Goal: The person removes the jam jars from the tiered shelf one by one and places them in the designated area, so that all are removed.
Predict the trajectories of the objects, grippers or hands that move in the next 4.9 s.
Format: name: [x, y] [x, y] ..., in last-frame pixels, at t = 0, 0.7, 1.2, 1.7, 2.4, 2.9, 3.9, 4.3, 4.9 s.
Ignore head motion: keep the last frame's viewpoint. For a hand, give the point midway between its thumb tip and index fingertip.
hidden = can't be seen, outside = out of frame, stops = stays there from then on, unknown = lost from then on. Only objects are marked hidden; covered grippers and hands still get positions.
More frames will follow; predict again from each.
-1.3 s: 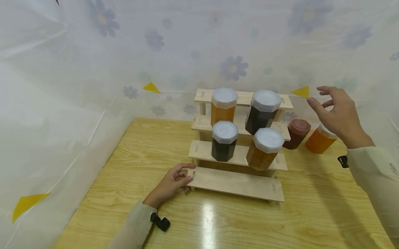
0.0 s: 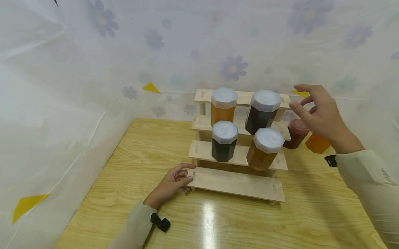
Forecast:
dark jam jar with white lid: [262, 112] [262, 112] [262, 112] [262, 113] [262, 113] [265, 113] [292, 112] [306, 112] [325, 114]
right hand: [294, 96] [278, 98] [268, 100] [260, 100] [257, 102] [261, 101] [290, 98] [304, 94] [322, 96]

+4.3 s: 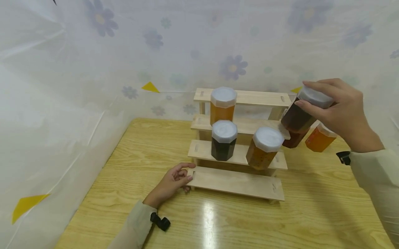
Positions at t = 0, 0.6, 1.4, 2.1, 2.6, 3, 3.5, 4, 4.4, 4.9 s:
dark jam jar with white lid: [305, 111] [323, 113] [336, 130] [333, 141] [332, 146] [330, 149] [327, 152] stops
right hand: [303, 93] [321, 95] [339, 114] [334, 127] [332, 134] [330, 138] [327, 141] stops

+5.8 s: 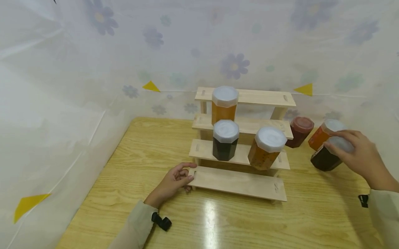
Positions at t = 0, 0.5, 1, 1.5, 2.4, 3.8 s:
dark jam jar with white lid: [331, 154] [323, 158] stops
right hand: [331, 140] [329, 127] [321, 117] [310, 112] [291, 107] [244, 98]

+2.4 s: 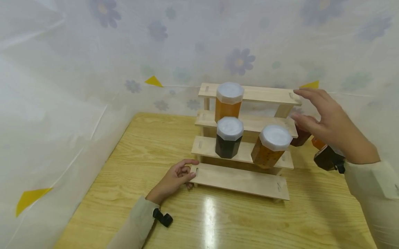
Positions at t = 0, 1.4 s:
right hand: [297, 105] [249, 95]

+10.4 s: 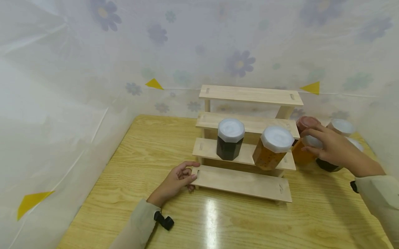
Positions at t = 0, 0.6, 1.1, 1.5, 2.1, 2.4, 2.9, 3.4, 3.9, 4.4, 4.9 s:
right hand: [305, 145] [303, 145] [303, 145] [302, 143] [305, 138] [303, 133] [303, 132] [297, 134] [276, 137] [264, 141] [267, 139]

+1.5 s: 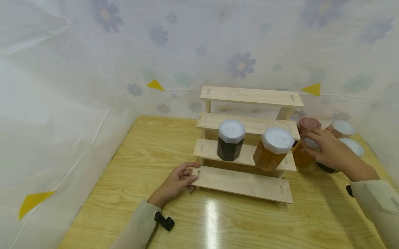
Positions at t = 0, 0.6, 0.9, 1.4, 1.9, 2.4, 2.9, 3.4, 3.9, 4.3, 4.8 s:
amber marmalade jar with white lid and label: [273, 149] [273, 149] [273, 149] [273, 149] [273, 149] [273, 149] [271, 149] [271, 149] [274, 146] [281, 144] [291, 143]
right hand: [303, 145] [306, 139] [304, 134] [303, 133] [298, 135] [276, 138] [265, 142] [268, 140] [272, 137] [280, 136] [294, 134]

